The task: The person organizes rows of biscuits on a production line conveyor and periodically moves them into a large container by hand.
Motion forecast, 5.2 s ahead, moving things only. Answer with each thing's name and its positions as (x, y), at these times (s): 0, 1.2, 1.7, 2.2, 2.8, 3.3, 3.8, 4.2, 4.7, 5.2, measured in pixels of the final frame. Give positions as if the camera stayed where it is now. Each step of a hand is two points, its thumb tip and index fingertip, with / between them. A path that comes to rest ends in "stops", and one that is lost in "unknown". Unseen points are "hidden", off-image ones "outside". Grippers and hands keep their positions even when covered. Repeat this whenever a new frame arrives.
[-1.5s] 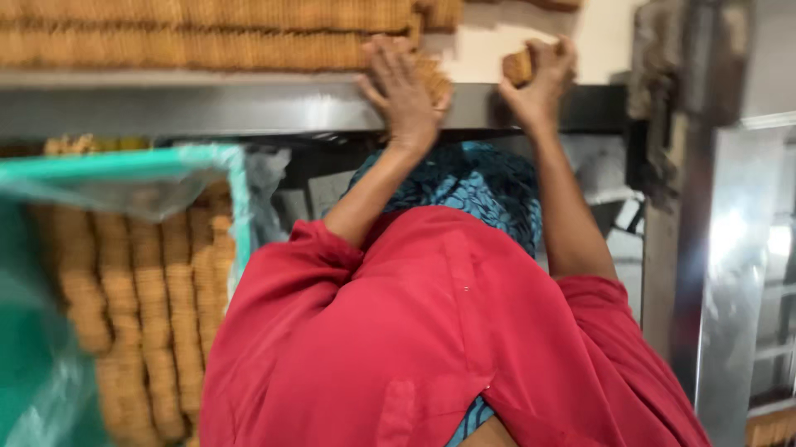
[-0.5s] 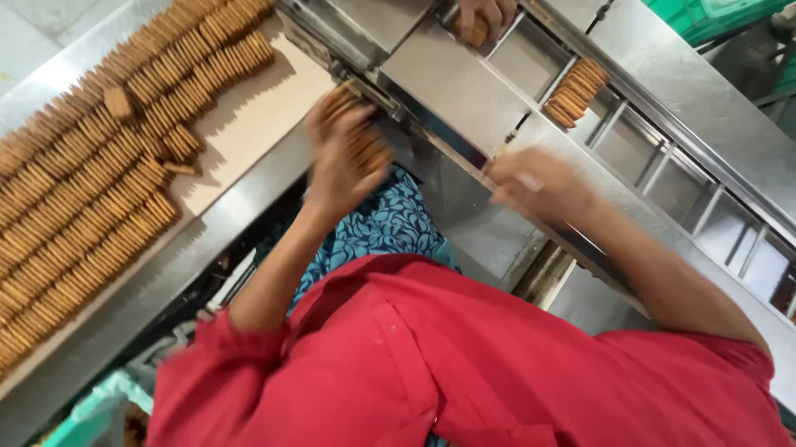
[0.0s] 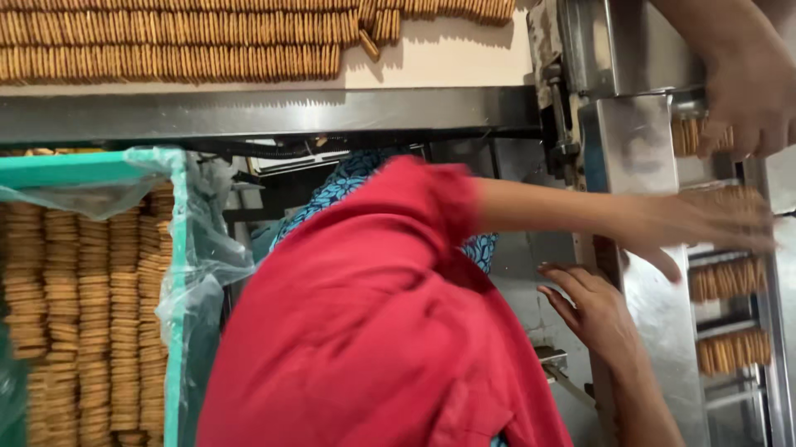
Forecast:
stack of brown biscuits: (305, 62) (323, 98) (689, 264) hidden hidden hidden hidden hidden hidden hidden
stack of brown biscuits: hidden (447, 108) (721, 290) hidden hidden hidden hidden hidden hidden hidden
stack of brown biscuits: hidden hidden hidden (252, 91) (252, 91) (252, 91) (338, 95) (307, 110) (313, 121) (324, 121)
stack of brown biscuits: hidden hidden hidden hidden hidden hidden hidden (459, 64) (423, 59) (477, 180)
left hand: (673, 285)/(742, 265) (345, 117)/(322, 71) (671, 273)/(695, 244) (476, 63)/(487, 41) (363, 73)/(359, 57) (366, 92)/(372, 85) (361, 99)/(354, 85) (331, 128)/(290, 81) (327, 145)/(305, 87) (350, 144)/(339, 101)
right hand: (542, 292)/(543, 270) (440, 122)/(453, 92) (695, 304)/(735, 281) (597, 216)/(600, 201) (403, 36)/(431, 13) (399, 72)/(423, 28) (631, 284)/(673, 258) (436, 91)/(467, 46) (393, 91)/(411, 45) (456, 202)/(475, 174)

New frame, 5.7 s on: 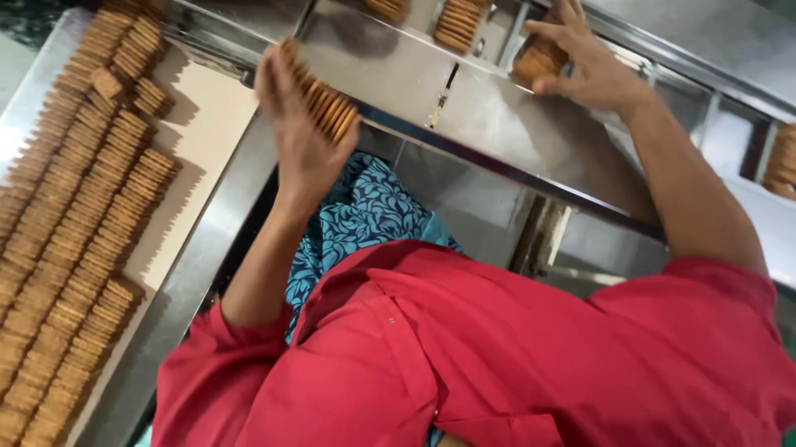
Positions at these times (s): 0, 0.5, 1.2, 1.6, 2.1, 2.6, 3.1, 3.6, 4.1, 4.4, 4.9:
stack of brown biscuits: (321, 99) (398, 27) hidden hidden hidden hidden hidden hidden hidden hidden hidden
stack of brown biscuits: (541, 60) (532, 80) hidden hidden hidden hidden hidden hidden hidden hidden hidden
stack of brown biscuits: hidden hidden (128, 238) (162, 254) (174, 257) (404, 52) (502, 35) hidden hidden hidden hidden
stack of brown biscuits: hidden hidden (127, 159) (101, 196) (167, 205) (535, 27) (567, 78) hidden hidden hidden hidden
stack of brown biscuits: hidden hidden hidden hidden hidden hidden hidden (185, 319) (194, 329) (202, 318) (216, 323)
stack of brown biscuits: hidden hidden hidden hidden hidden hidden hidden hidden hidden (208, 150) (189, 172)
left hand: (358, 121)/(272, 61) (409, 76)/(389, 7) (177, 203)/(145, 193) (221, 240)/(157, 231) (227, 246)/(183, 236) (419, 69)/(392, 3) (385, 146)/(355, 99) (211, 299)/(154, 306) (220, 309)/(158, 318) (237, 306)/(169, 305) (253, 319)/(189, 309)
right hand: (540, 88)/(539, 21) (582, 48)/(581, 49) (171, 155)/(138, 136) (156, 202)/(115, 179) (185, 206)/(175, 182) (524, 56)/outside (419, 70)/(412, 60) (207, 187)/(189, 173) (228, 171)/(210, 146) (203, 181)/(180, 151) (187, 190)/(177, 139)

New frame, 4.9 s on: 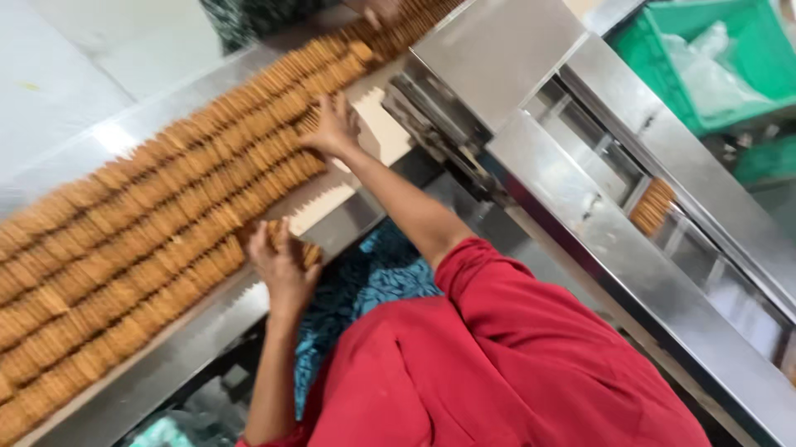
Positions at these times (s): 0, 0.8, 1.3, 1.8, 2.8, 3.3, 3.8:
stack of brown biscuits: (292, 246) (383, 214) (630, 157) hidden hidden hidden hidden
stack of brown biscuits: (311, 124) (588, 144) (651, 181) hidden hidden hidden hidden
stack of brown biscuits: hidden hidden hidden hidden (330, 240) (634, 173) (721, 192)
stack of brown biscuits: hidden hidden hidden hidden (487, 159) (687, 181) (687, 181)
left hand: (317, 259)/(284, 220) (402, 226)/(365, 180) (619, 179)/(645, 132) (471, 200)/(476, 172) (351, 250)/(320, 220) (614, 200)/(628, 137) (585, 226)/(604, 191)
right hand: (306, 136)/(322, 95) (581, 163)/(603, 120) (699, 173)/(724, 161) (592, 109)/(591, 84) (493, 183)/(487, 141) (714, 184)/(722, 138) unknown

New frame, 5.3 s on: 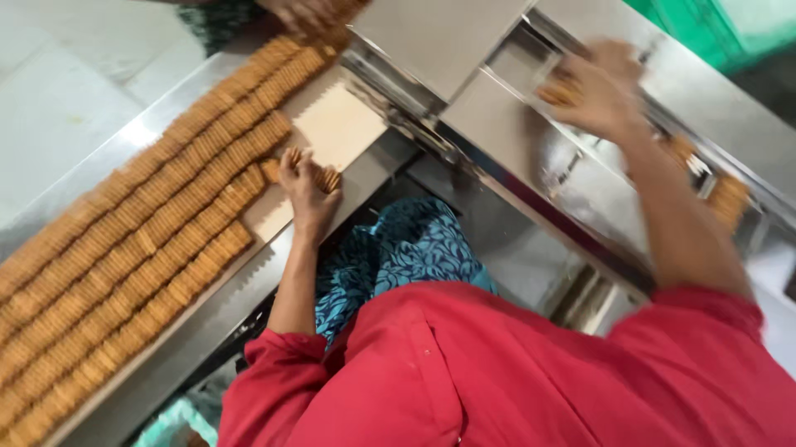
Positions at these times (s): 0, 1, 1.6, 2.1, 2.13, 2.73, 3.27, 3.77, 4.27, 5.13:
stack of brown biscuits: hidden hidden (256, 238) (265, 264) (267, 267) (548, 81) (647, 95) hidden hidden hidden
stack of brown biscuits: hidden hidden (279, 153) (332, 181) (333, 182) (611, 61) (611, 61) hidden hidden hidden
stack of brown biscuits: hidden hidden hidden hidden hidden hidden hidden (248, 296) (270, 265) (634, 81)
stack of brown biscuits: hidden hidden hidden hidden hidden hidden hidden (276, 153) (335, 199) outside
left hand: (338, 185)/(311, 150) (336, 166)/(326, 148) (299, 236)/(243, 218) (306, 257)/(256, 236) (304, 254)/(253, 237) (525, 107)/(515, 29) (397, 162)/(354, 131) (280, 293)/(220, 291) (305, 269)/(261, 247) (646, 167)/(677, 90)
right hand: (535, 117)/(534, 71) (448, 144)/(438, 130) (262, 191)/(254, 144) (333, 207)/(313, 176) (335, 208)/(311, 175) (654, 44)/(658, 27) (523, 99)/(520, 91) (308, 156)/(285, 119) (339, 205)/(333, 173) (793, 87)/(791, 100)

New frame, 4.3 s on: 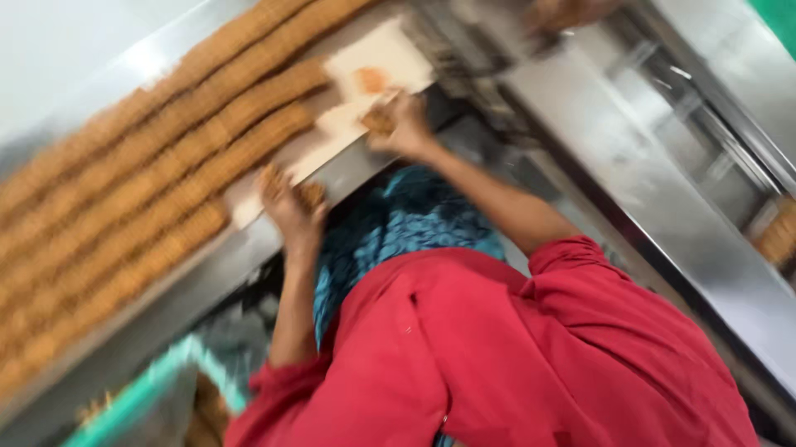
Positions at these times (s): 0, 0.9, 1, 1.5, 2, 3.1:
stack of brown biscuits: (296, 190) (696, 55) (716, 97) hidden hidden hidden
stack of brown biscuits: (379, 119) outside outside hidden hidden hidden
stack of brown biscuits: hidden hidden hidden (231, 233) (273, 229) (734, 102)
stack of brown biscuits: hidden hidden hidden (325, 127) (336, 164) (771, 163)
left hand: (327, 202)/(289, 172) (684, 150)/(737, 72) (591, 180)/(620, 132) (274, 199)/(202, 210) (308, 233)/(270, 207) (624, 142)/(659, 87)
right hand: (369, 145)/(368, 111) outside (725, 150)/(733, 140) (326, 161)/(301, 132) (343, 185)/(325, 149) (759, 60)/(761, 48)

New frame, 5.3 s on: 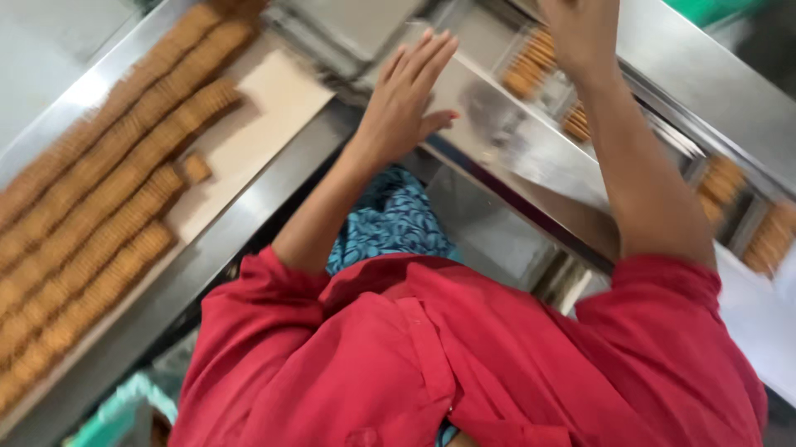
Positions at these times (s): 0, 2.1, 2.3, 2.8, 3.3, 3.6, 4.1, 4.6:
stack of brown biscuits: hidden (127, 248) (127, 248) (126, 245) (138, 278) (149, 259) (328, 199) (619, 157)
stack of brown biscuits: hidden hidden hidden (257, 120) (274, 168) (281, 179) (595, 115) (650, 209)
left hand: (443, 118)/(437, 47) (482, 110)/(494, 31) (381, 157)/(369, 108) (204, 221)/(131, 227) (227, 255)/(172, 232) (221, 247)/(181, 216) (348, 185)/(284, 133) (580, 183)/(619, 111)

